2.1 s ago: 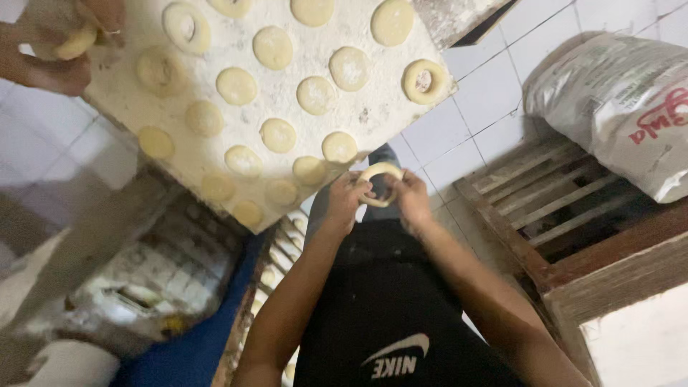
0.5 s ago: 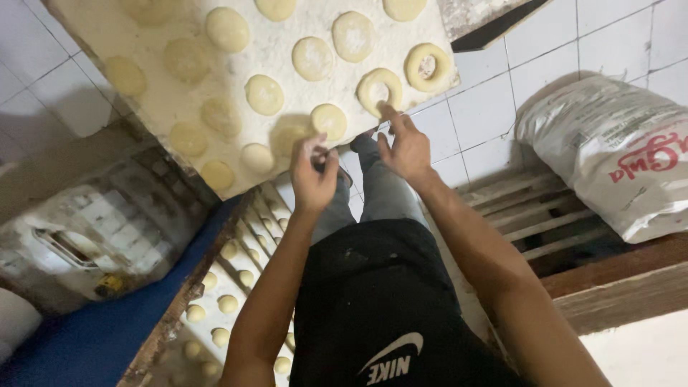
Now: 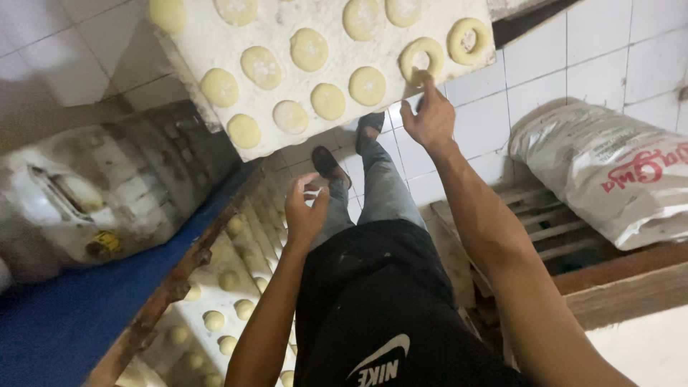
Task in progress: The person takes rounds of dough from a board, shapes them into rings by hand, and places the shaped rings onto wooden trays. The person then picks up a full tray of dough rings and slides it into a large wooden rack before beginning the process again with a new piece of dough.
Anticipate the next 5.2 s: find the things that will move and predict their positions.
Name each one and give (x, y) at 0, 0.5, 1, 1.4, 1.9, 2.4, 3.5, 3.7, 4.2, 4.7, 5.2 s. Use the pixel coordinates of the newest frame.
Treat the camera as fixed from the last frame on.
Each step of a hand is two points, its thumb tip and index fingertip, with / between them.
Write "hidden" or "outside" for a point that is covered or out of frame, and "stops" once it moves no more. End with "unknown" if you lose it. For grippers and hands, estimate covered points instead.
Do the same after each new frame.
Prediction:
pale dough piece: (368, 86) (284, 135) (129, 336) outside outside (213, 319) outside outside (182, 133) (233, 87) (203, 120)
left hand: (326, 190)/(317, 175) (311, 176)/(301, 161) (280, 188)/(254, 156) (307, 227)/(279, 197) (320, 244)/(296, 229) (315, 201)/(301, 174) (221, 109)/(224, 57) (200, 113)/(229, 75) (285, 113)/(288, 94) (296, 110)/(312, 105) (277, 120)/(299, 110)
right hand: (405, 103)/(419, 70) (336, 120)/(343, 106) (296, 184)/(287, 148) (325, 232)/(306, 195) (340, 231)/(332, 225) (329, 208)/(316, 187) (269, 117)/(247, 71) (273, 133)/(250, 98) (312, 125)/(301, 105) (342, 121)/(333, 96) (332, 147)/(325, 125)

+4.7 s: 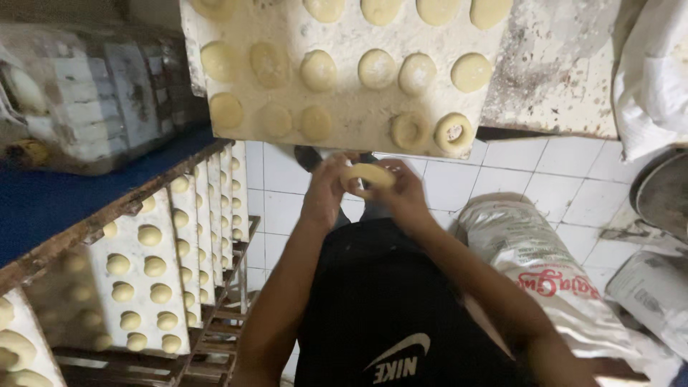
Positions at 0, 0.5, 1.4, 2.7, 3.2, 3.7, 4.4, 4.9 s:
pale dough piece: (368, 178) (354, 193) (322, 226) (332, 194) (325, 206) (344, 217) (383, 208) (363, 206)
left hand: (339, 159)/(351, 159) (324, 162)/(342, 161) (292, 199)/(320, 203) (299, 155)/(326, 162) (310, 165)/(328, 168) (341, 178)/(353, 182) (353, 180)/(362, 183) (354, 156)/(364, 166)
right hand: (373, 187)/(374, 163) (358, 206)/(358, 184) (350, 208)/(339, 196) (343, 189)/(348, 172) (350, 207)/(340, 196) (376, 210)/(353, 205) (447, 193)/(425, 177) (399, 204)/(379, 196)

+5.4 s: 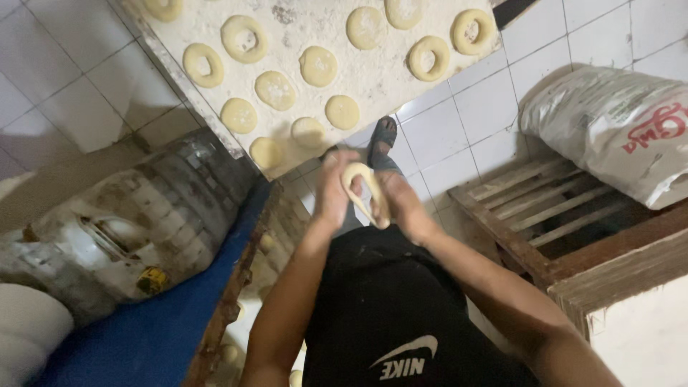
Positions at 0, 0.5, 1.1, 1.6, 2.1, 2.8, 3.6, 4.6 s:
pale dough piece: (364, 195) (400, 168) (409, 139) (408, 121) (394, 120) (415, 68) (406, 73) (406, 103)
pale dough piece: (342, 112) (342, 112) (342, 112) (342, 112) (342, 112) hidden hidden (352, 123)
left hand: (352, 160)/(364, 162) (367, 162)/(382, 165) (368, 153)/(378, 150) (357, 143)/(364, 147) (351, 139)/(356, 138) (376, 104)/(368, 80) (367, 101)/(362, 86) (340, 134)/(332, 121)
right hand: (399, 179)/(372, 184) (445, 152)/(422, 144) (426, 148)/(409, 144) (440, 149)/(423, 140) (375, 176)/(376, 165) (396, 126)/(402, 122) (390, 120)/(393, 126) (347, 145)/(354, 144)

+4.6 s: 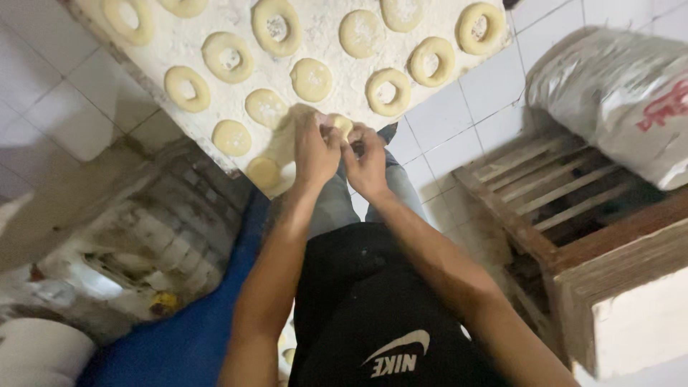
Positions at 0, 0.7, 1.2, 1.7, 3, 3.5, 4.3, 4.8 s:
pale dough piece: (340, 127) (462, 273) outside (409, 337) (296, 176) (292, 117) (277, 164) (350, 156)
left hand: (335, 130)/(325, 116) (431, 173)/(417, 141) (476, 207)/(462, 179) (421, 223)/(407, 218) (323, 136)/(342, 116) (315, 113)/(333, 97) (312, 120)/(341, 118) (343, 122)/(375, 117)
right hand: (343, 142)/(351, 140) (442, 167)/(431, 152) (489, 187)/(475, 167) (430, 198)/(426, 191) (387, 90)/(363, 100) (378, 69)/(363, 67) (382, 108)/(368, 110) (431, 89)/(408, 98)

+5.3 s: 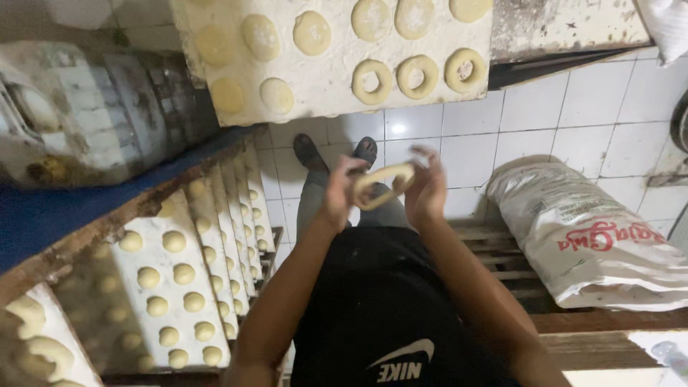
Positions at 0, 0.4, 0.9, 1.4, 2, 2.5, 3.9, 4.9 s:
pale dough piece: (383, 186) (371, 184) (379, 155) (381, 144) (407, 139) (407, 134) (378, 33) (378, 33)
pale dough piece: (276, 95) (276, 95) (276, 95) (276, 95) (276, 95) (276, 95) (300, 53) (412, 184)
left hand: (340, 159)/(366, 164) (339, 150)/(365, 149) (353, 120)/(370, 127) (349, 114)/(366, 125) (373, 112)/(390, 118) (372, 113)/(387, 114) (305, 86)/(287, 76) (403, 171)/(392, 151)
right hand: (420, 157)/(397, 152) (417, 161)/(398, 154) (437, 144)/(414, 136) (430, 136)/(409, 129) (446, 131)/(424, 124) (428, 131)/(422, 119) (323, 77)/(328, 59) (418, 169)/(414, 157)

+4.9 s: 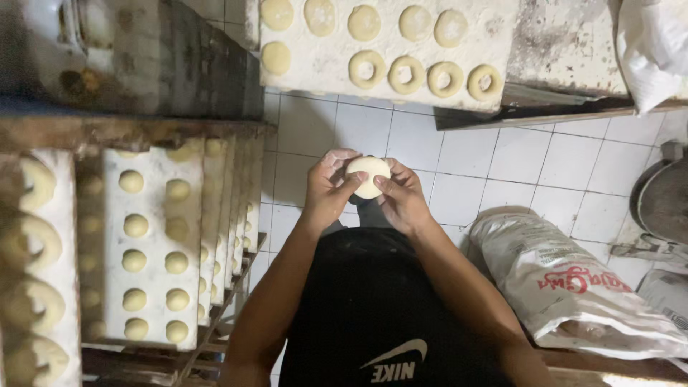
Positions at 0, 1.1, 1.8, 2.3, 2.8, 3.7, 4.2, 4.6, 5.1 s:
pale dough piece: (368, 176) (284, 297) (416, 101) (427, 46) (352, 77) (445, 46) (497, 35) (462, 46) (376, 85)
left hand: (364, 173)/(359, 153) (332, 239)/(326, 229) (401, 135)/(395, 120) (416, 80)/(410, 62) (369, 101)/(366, 76) (396, 69)/(420, 71) (420, 61)/(444, 65) (393, 57)/(425, 59) (345, 81)/(379, 88)
right hand: (377, 176)/(376, 165) (341, 240)/(346, 226) (412, 130)/(412, 121) (418, 91)/(428, 73) (385, 111)/(391, 95) (484, 83)/(455, 64) (507, 67)/(475, 59) (490, 64)/(461, 53) (424, 81)/(405, 77)

